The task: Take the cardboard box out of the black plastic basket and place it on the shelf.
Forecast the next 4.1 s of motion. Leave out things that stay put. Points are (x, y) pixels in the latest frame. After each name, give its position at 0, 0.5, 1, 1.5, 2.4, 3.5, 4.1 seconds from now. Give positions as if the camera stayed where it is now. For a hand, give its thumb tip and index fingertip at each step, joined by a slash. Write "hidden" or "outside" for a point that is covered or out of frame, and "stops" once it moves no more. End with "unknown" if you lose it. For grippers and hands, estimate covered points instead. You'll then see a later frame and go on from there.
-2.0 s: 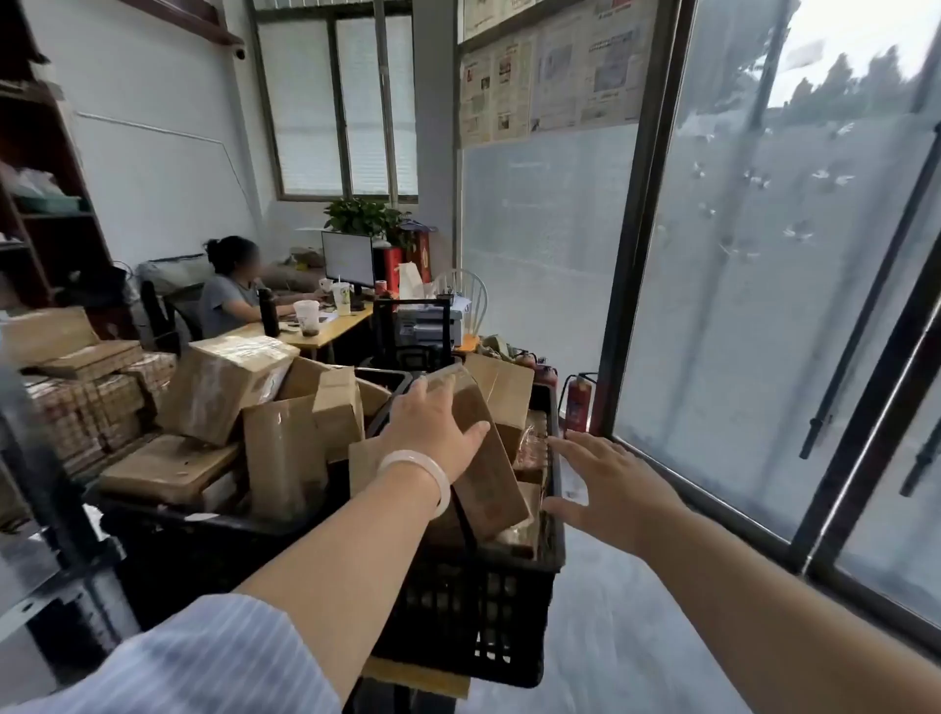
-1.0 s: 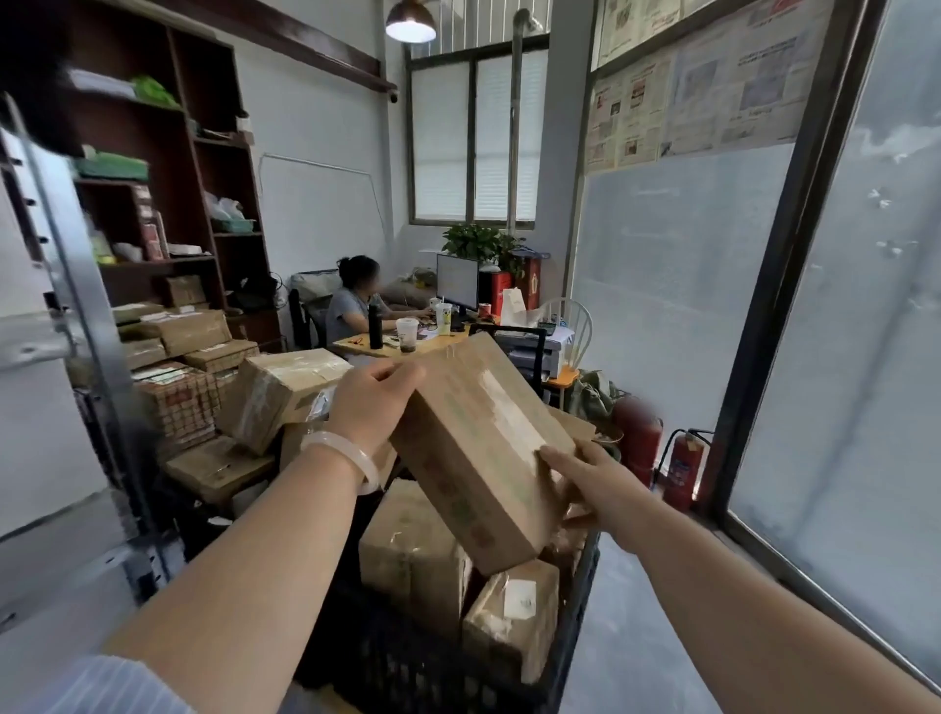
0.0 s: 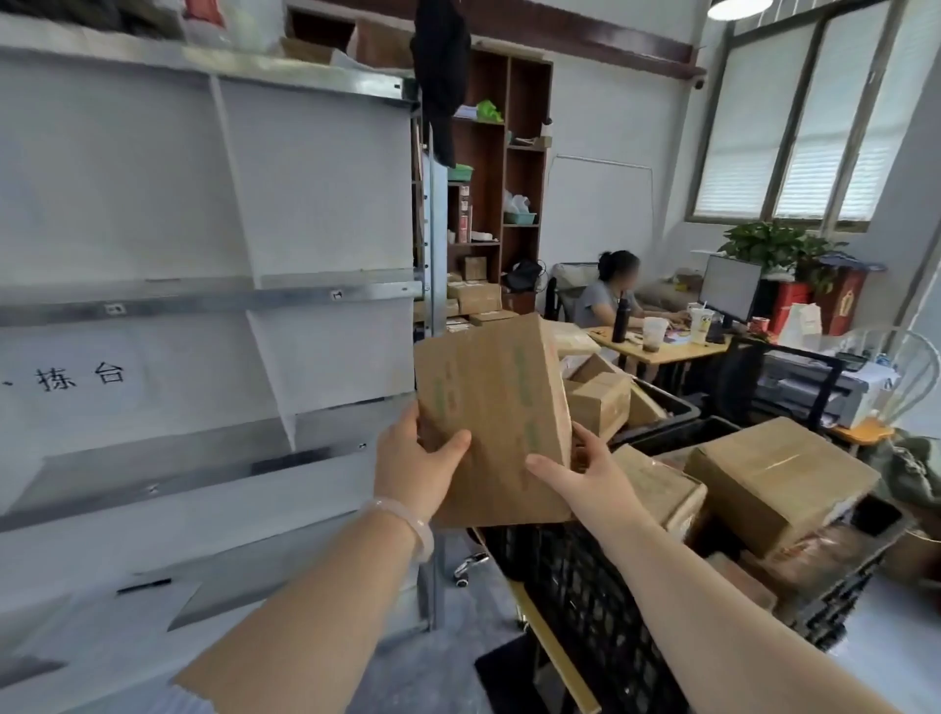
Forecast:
cardboard box with green print and handwritten label: (493, 423) (329, 385) (221, 381) (204, 418) outside outside outside
left hand: (471, 423)/(449, 398) (356, 411)/(340, 381) (234, 404)/(221, 373) (180, 442)/(185, 394) outside outside outside
right hand: (518, 456)/(562, 424) (324, 471)/(383, 385) (253, 442)/(261, 384) (220, 421)/(291, 388) outside/(54, 417) outside outside

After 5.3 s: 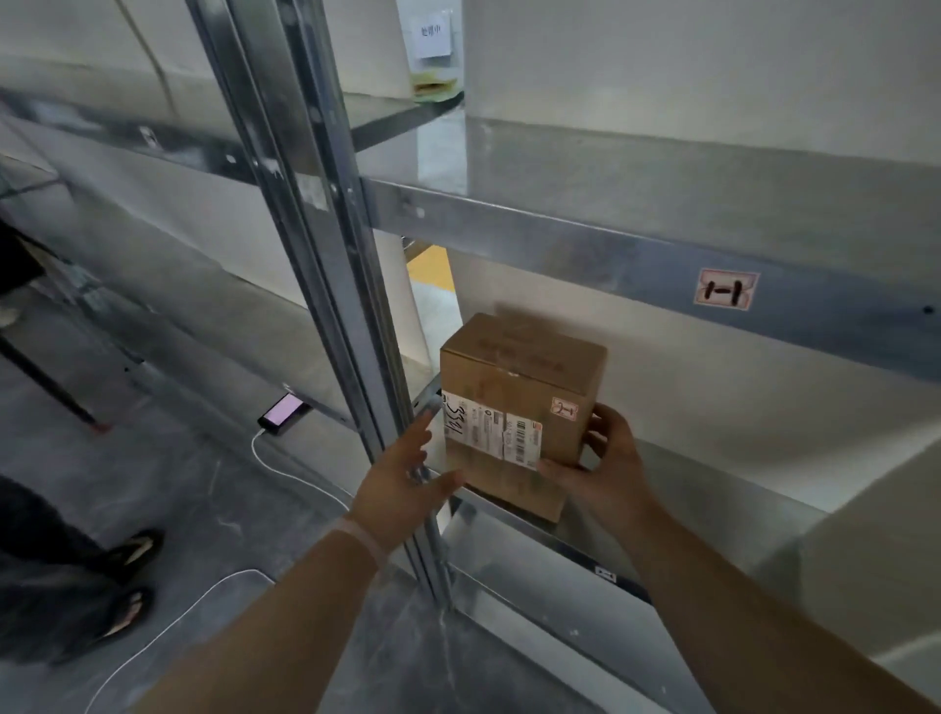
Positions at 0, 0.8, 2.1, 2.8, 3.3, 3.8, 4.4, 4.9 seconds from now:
cardboard box with green print and handwritten label: (518, 417) (470, 409) hidden hidden hidden hidden hidden hidden
left hand: (467, 472)/(442, 403) (494, 524)/(505, 463) unknown
right hand: (531, 468)/(581, 408) (530, 507)/(588, 436) unknown

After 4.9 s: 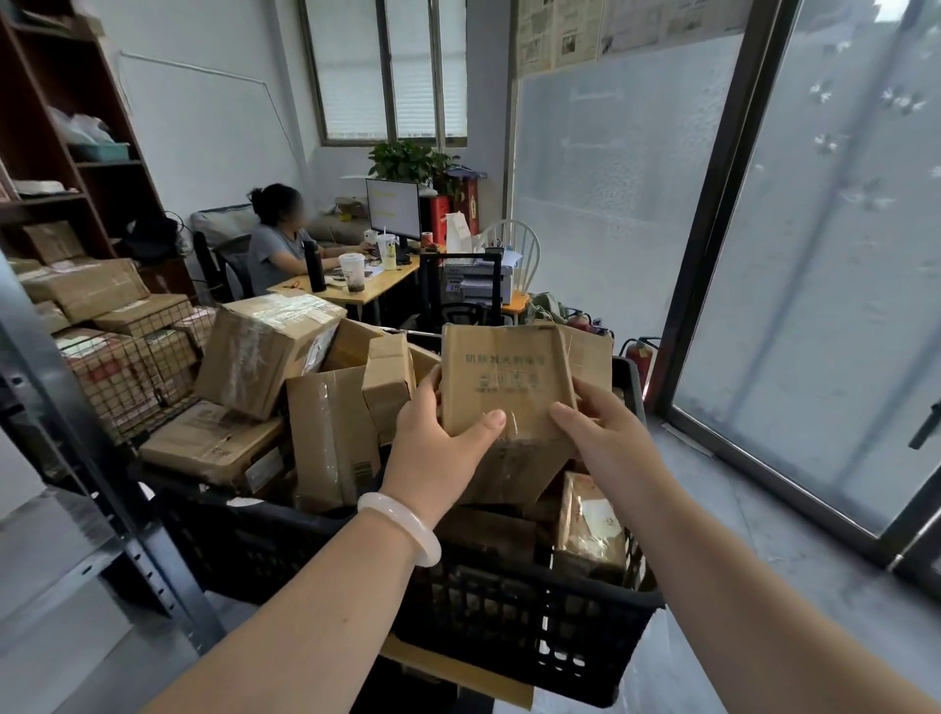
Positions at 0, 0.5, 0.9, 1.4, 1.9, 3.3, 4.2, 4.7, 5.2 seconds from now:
cardboard box with black characters and white label: (507, 408) (509, 389) (522, 390) (538, 381) (538, 380) (531, 434) (545, 400) (531, 472) (442, 448)
left hand: (496, 408)/(448, 366) (469, 371)/(458, 347) (481, 374)/(463, 382) (467, 408)/(469, 374) (502, 415)/(479, 388) (453, 412)/(417, 390) (470, 433)/(460, 413) (509, 473)/(490, 416) (415, 455)/(384, 401)
right hand: (553, 396)/(555, 370) (549, 431)/(569, 381) (574, 412)/(585, 404) (584, 425)/(599, 385) (582, 422)/(612, 374) (604, 448)/(602, 423) (574, 440)/(660, 398) (597, 447)/(610, 373) (497, 396)/(496, 345)

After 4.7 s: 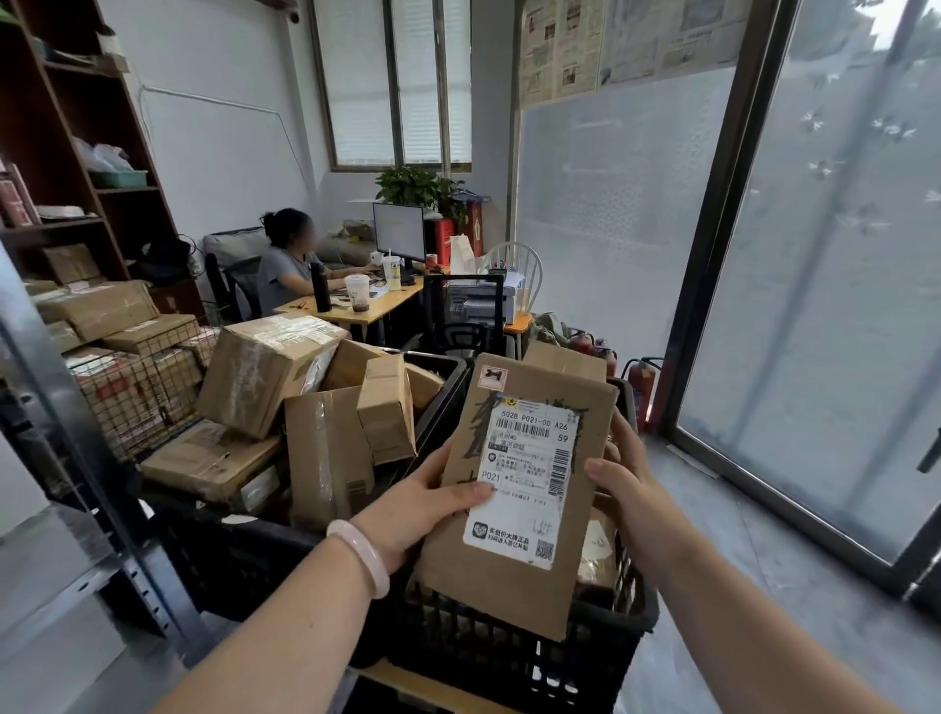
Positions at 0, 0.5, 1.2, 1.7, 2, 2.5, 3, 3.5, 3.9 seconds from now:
cardboard box with black characters and white label: (518, 493) (426, 469) outside outside hidden hidden hidden hidden hidden
left hand: (494, 494)/(479, 437) (398, 475)/(373, 422) outside unknown
right hand: (580, 469)/(596, 396) (478, 419)/(481, 369) (110, 590)/(119, 519) outside unknown

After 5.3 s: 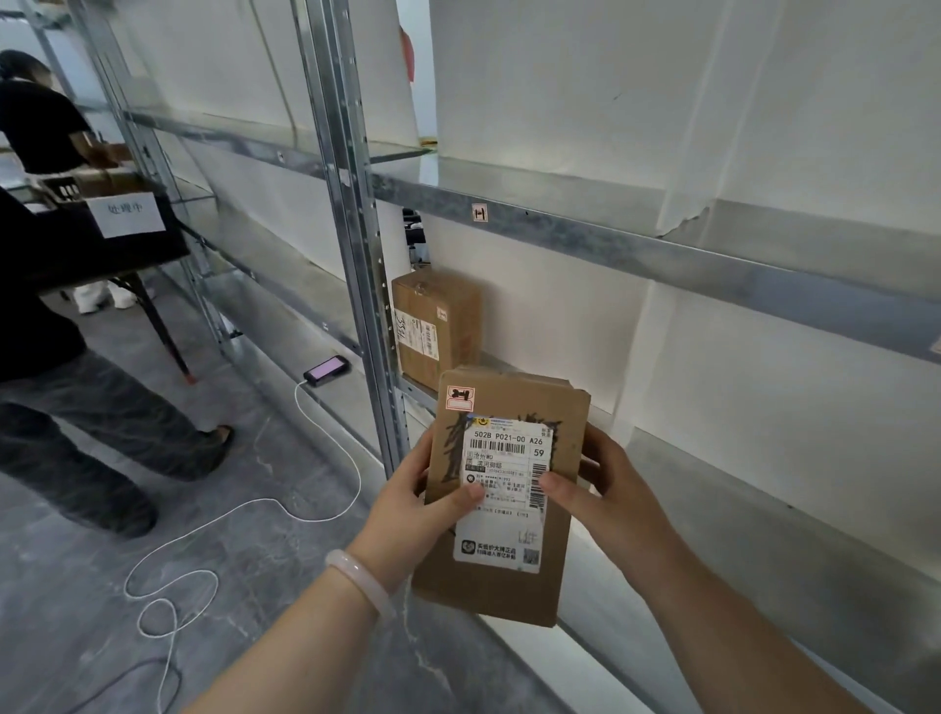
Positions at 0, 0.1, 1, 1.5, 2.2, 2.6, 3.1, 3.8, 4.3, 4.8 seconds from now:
cardboard box with black characters and white label: (500, 495) (500, 469) (485, 382) (523, 371) (554, 379) (555, 375) (548, 377) (548, 377) hidden hidden
left hand: (486, 492)/(462, 430) (483, 470)/(461, 411) (469, 392)/(471, 353) (501, 386)/(508, 358) (531, 400)/(539, 377) (530, 405)/(533, 386) (511, 389)/(505, 332) (774, 653)/(826, 553) unknown
right hand: (534, 478)/(559, 417) (532, 456)/(556, 402) (509, 397)/(544, 357) (522, 404)/(589, 373) (543, 458)/(596, 427) (534, 451)/(580, 421) (507, 448)/(566, 410) (737, 706)/(884, 646) unknown

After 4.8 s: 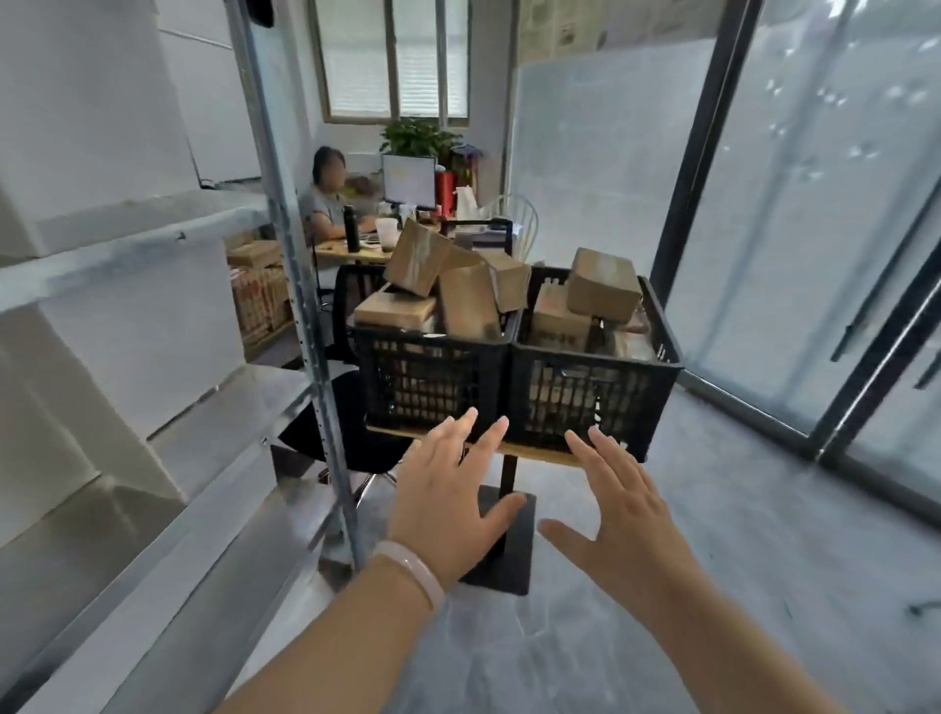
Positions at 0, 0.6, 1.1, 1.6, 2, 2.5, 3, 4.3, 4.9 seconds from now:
taped cardboard box with 2-2 sticker: (603, 284) (603, 284) (603, 284) (613, 282) (614, 252) (608, 217) (580, 215) (504, 162) (269, 298)
left hand: (522, 489)/(499, 412) (591, 312)/(585, 273) (607, 266)/(585, 247) (602, 271)/(586, 275) (593, 257)/(582, 251) (619, 225)/(598, 218) (587, 239)/(551, 213) (497, 188)/(454, 159) (278, 331)/(178, 302)
right hand: (539, 517)/(571, 426) (604, 334)/(635, 290) (639, 280)/(656, 248) (644, 271)/(652, 249) (649, 243)/(648, 257) (620, 235)/(628, 219) (595, 237)/(584, 221) (522, 178)/(537, 146) (296, 310)/(285, 257)

